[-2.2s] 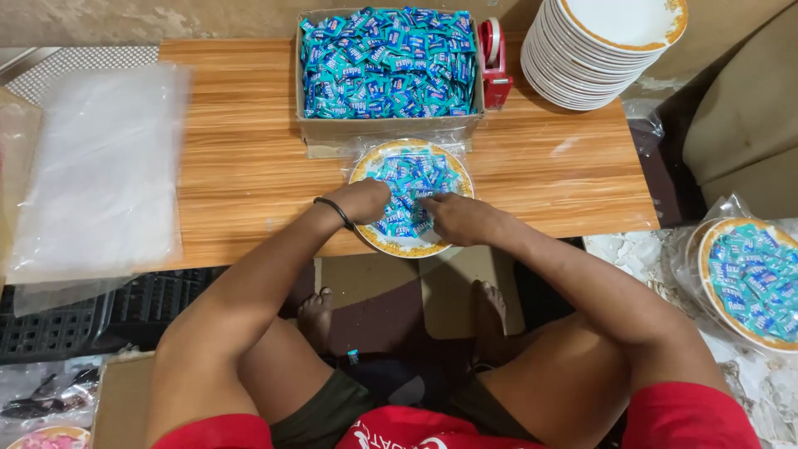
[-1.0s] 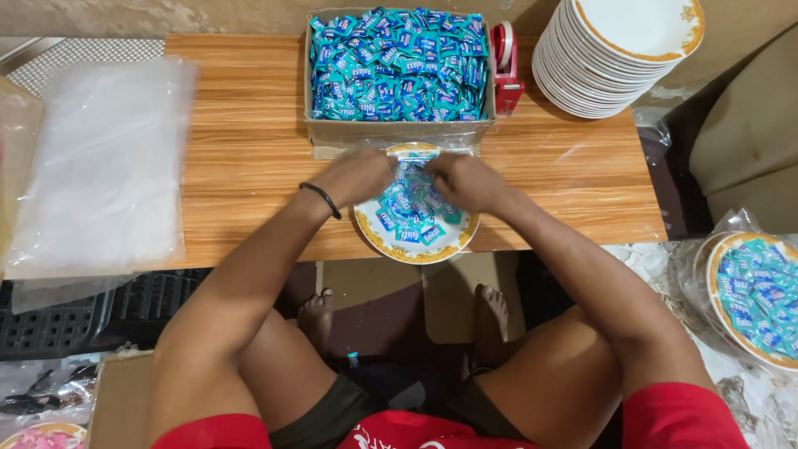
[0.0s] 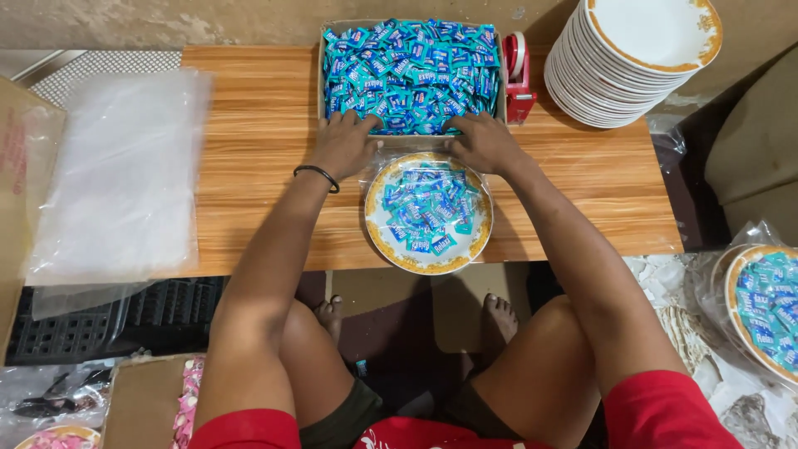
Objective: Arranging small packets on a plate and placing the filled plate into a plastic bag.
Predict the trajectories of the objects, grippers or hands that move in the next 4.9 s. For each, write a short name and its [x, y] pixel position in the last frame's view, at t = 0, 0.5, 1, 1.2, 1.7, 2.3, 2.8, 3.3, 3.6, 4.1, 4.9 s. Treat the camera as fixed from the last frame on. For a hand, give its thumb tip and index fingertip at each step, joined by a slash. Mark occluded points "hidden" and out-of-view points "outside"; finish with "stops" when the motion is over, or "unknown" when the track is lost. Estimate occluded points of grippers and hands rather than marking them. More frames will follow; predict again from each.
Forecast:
small bunch of blue-teal candy packets: hidden [470, 111] [482, 112] [496, 110] [480, 166] [456, 219] [453, 235] [454, 238] [432, 231] [434, 235] hidden
small bunch of blue-teal candy packets: hidden hidden [369, 121] [362, 115] [352, 120] [342, 136] [341, 140] [343, 141] [342, 140] [342, 145] [396, 240]
left hand: [376, 144]/[377, 129] [382, 135]/[385, 124] [368, 127]/[376, 120] [362, 122]/[370, 115] [359, 114]/[349, 116] [344, 132]/[330, 138] [342, 134]/[330, 144] [342, 137]/[331, 145] [341, 137]/[330, 145] [340, 141]/[328, 149] [398, 240]/[390, 244]
right hand: [450, 143]/[447, 130] [466, 118]/[457, 104] [475, 113]/[470, 109] [484, 109]/[480, 106] [478, 172]/[488, 182] [459, 233]/[458, 225] [458, 243]/[455, 239] [476, 233]/[463, 225] [442, 243]/[432, 229] [440, 234]/[432, 229] [452, 241]/[455, 242]

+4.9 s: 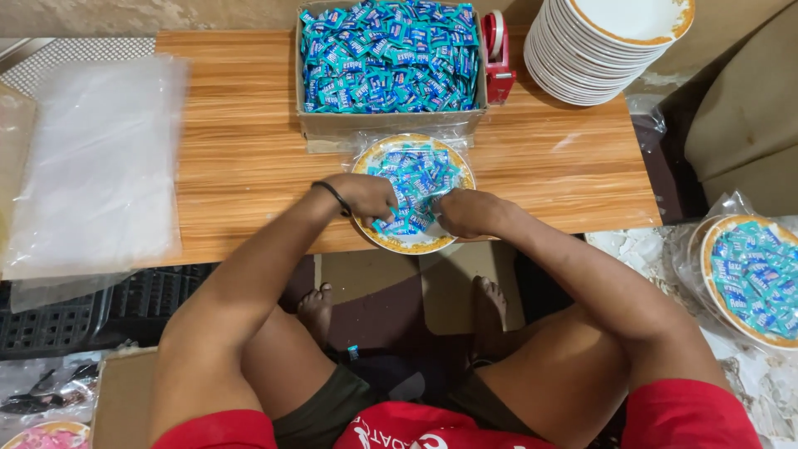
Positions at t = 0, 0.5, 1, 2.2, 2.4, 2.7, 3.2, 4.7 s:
small bunch of blue-teal candy packets: [385, 220] [398, 224] [415, 221] [405, 212] stops
left hand: [387, 220]/[380, 224] [384, 217]/[387, 220] [398, 221]/[396, 228] [369, 121]/[360, 103] [368, 118]/[350, 65] [373, 117]/[365, 79] [375, 118]/[373, 106] [344, 93]/[352, 90]
right hand: [441, 219]/[445, 221] [437, 227]/[419, 215] [434, 233]/[433, 230] [430, 147]/[420, 131] [425, 125]/[421, 80] [416, 122]/[403, 79] [421, 114]/[414, 96] [458, 82]/[459, 83]

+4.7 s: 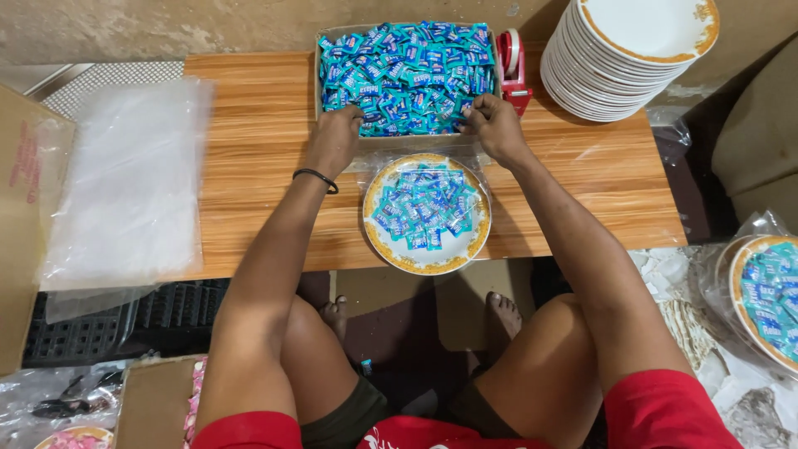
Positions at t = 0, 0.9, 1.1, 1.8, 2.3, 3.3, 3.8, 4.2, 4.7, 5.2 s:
small bunch of blue-teal candy packets: [469, 115] [439, 127] [450, 125] [477, 118] [475, 117] [447, 237] [446, 237] [441, 232] stops
small bunch of blue-teal candy packets: [363, 126] [360, 130] [359, 132] [361, 136] [360, 137] [355, 139] [352, 145] [370, 195] [398, 233] [418, 241]
left hand: [355, 123]/[363, 120] [354, 127]/[363, 121] [354, 126]/[363, 120] [356, 132]/[362, 127] [355, 132]/[361, 126] [353, 133]/[360, 129] [352, 138]/[357, 134] [376, 185]/[380, 188] [395, 227]/[393, 235] [414, 218]/[408, 227]
right hand: [468, 110]/[469, 111] [445, 139]/[433, 129] [445, 139]/[440, 126] [472, 125]/[466, 114] [474, 123]/[473, 114] [455, 245]/[452, 243] [465, 247]/[442, 213] [453, 236]/[442, 214] stops

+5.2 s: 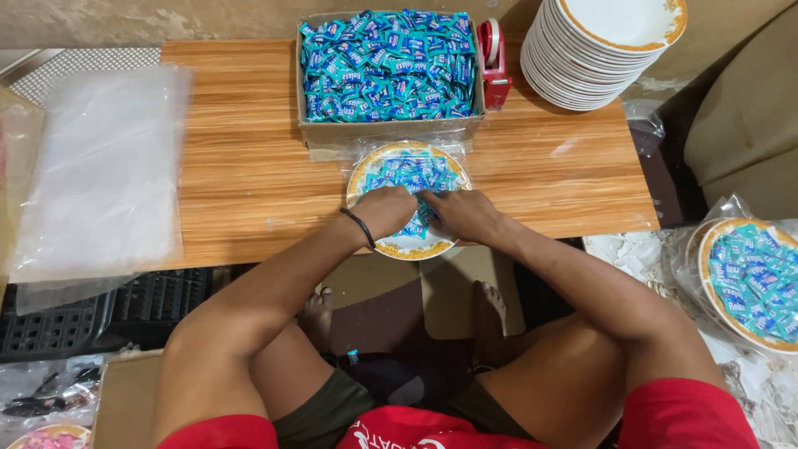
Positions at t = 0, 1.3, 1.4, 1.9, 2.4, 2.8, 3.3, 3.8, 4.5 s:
small bunch of blue-teal candy packets: hidden hidden hidden hidden hidden hidden [448, 106] [464, 96] [430, 204]
small bunch of blue-teal candy packets: hidden hidden hidden hidden hidden hidden hidden [345, 95] [320, 91]
left hand: [402, 205]/[396, 213] [394, 224]/[391, 230] [400, 218]/[388, 211] [380, 188]/[375, 194] [361, 135]/[348, 91] [350, 128]/[350, 113] [346, 119]/[348, 111] [345, 107]/[346, 109] [321, 109]/[322, 101]
right hand: [437, 220]/[426, 195] [423, 227]/[420, 207] [427, 226]/[420, 205] [421, 198]/[417, 191] [417, 135]/[424, 84] [432, 127]/[432, 113] [447, 114]/[441, 105] [469, 95]/[461, 81] [438, 204]/[428, 199]

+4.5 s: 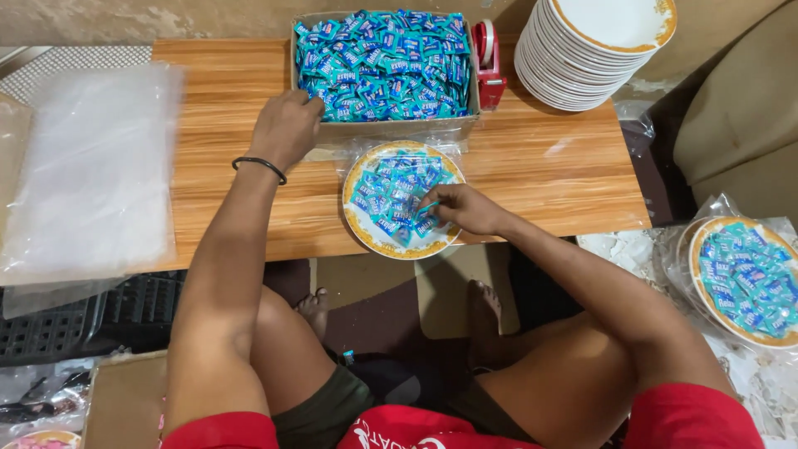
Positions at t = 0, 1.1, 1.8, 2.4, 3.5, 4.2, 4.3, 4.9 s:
small bunch of blue-teal candy packets: [426, 212] [392, 229] [391, 232] hidden hidden hidden hidden hidden
small bunch of blue-teal candy packets: [314, 97] [317, 105] [324, 126] [379, 224] hidden hidden hidden hidden
left hand: [315, 115]/[317, 107] [312, 118]/[315, 114] [314, 127]/[319, 123] [376, 215]/[382, 213] [396, 250]/[388, 226] [391, 243]/[381, 216] [391, 246]/[382, 218] [395, 251]/[386, 231]
right hand: [435, 212]/[424, 207] [402, 239]/[397, 229] [403, 237]/[388, 225] [425, 204]/[407, 188] [429, 250]/[420, 225] [420, 247]/[415, 217] [422, 246]/[416, 220] [424, 170]/[422, 170]

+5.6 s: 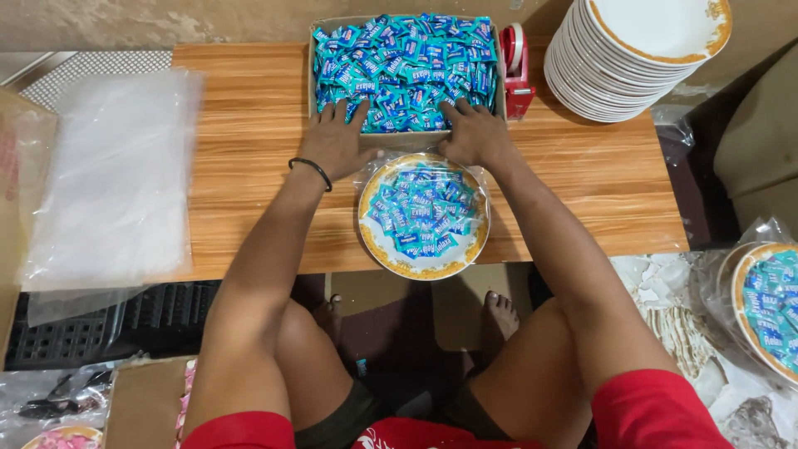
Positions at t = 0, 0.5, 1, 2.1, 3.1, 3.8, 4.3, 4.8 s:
small bunch of blue-teal candy packets: hidden hidden [459, 126] [479, 115] [504, 95] [466, 219] [459, 229] [451, 236]
small bunch of blue-teal candy packets: hidden hidden hidden [343, 124] [327, 114] [390, 226] [397, 236] [402, 247]
left hand: [378, 150]/[365, 102] [371, 146]/[375, 131] [367, 133]/[374, 124] [328, 129]/[343, 122] [330, 109]/[333, 109] [387, 212]/[393, 218] [386, 240]/[395, 238] [389, 247]/[388, 248]
right hand: [446, 144]/[444, 108] [453, 146]/[448, 127] [464, 135]/[454, 122] [477, 119]/[471, 108] [511, 99]/[508, 92] [468, 215]/[464, 213] [459, 238]/[454, 233] [457, 237]/[450, 237]

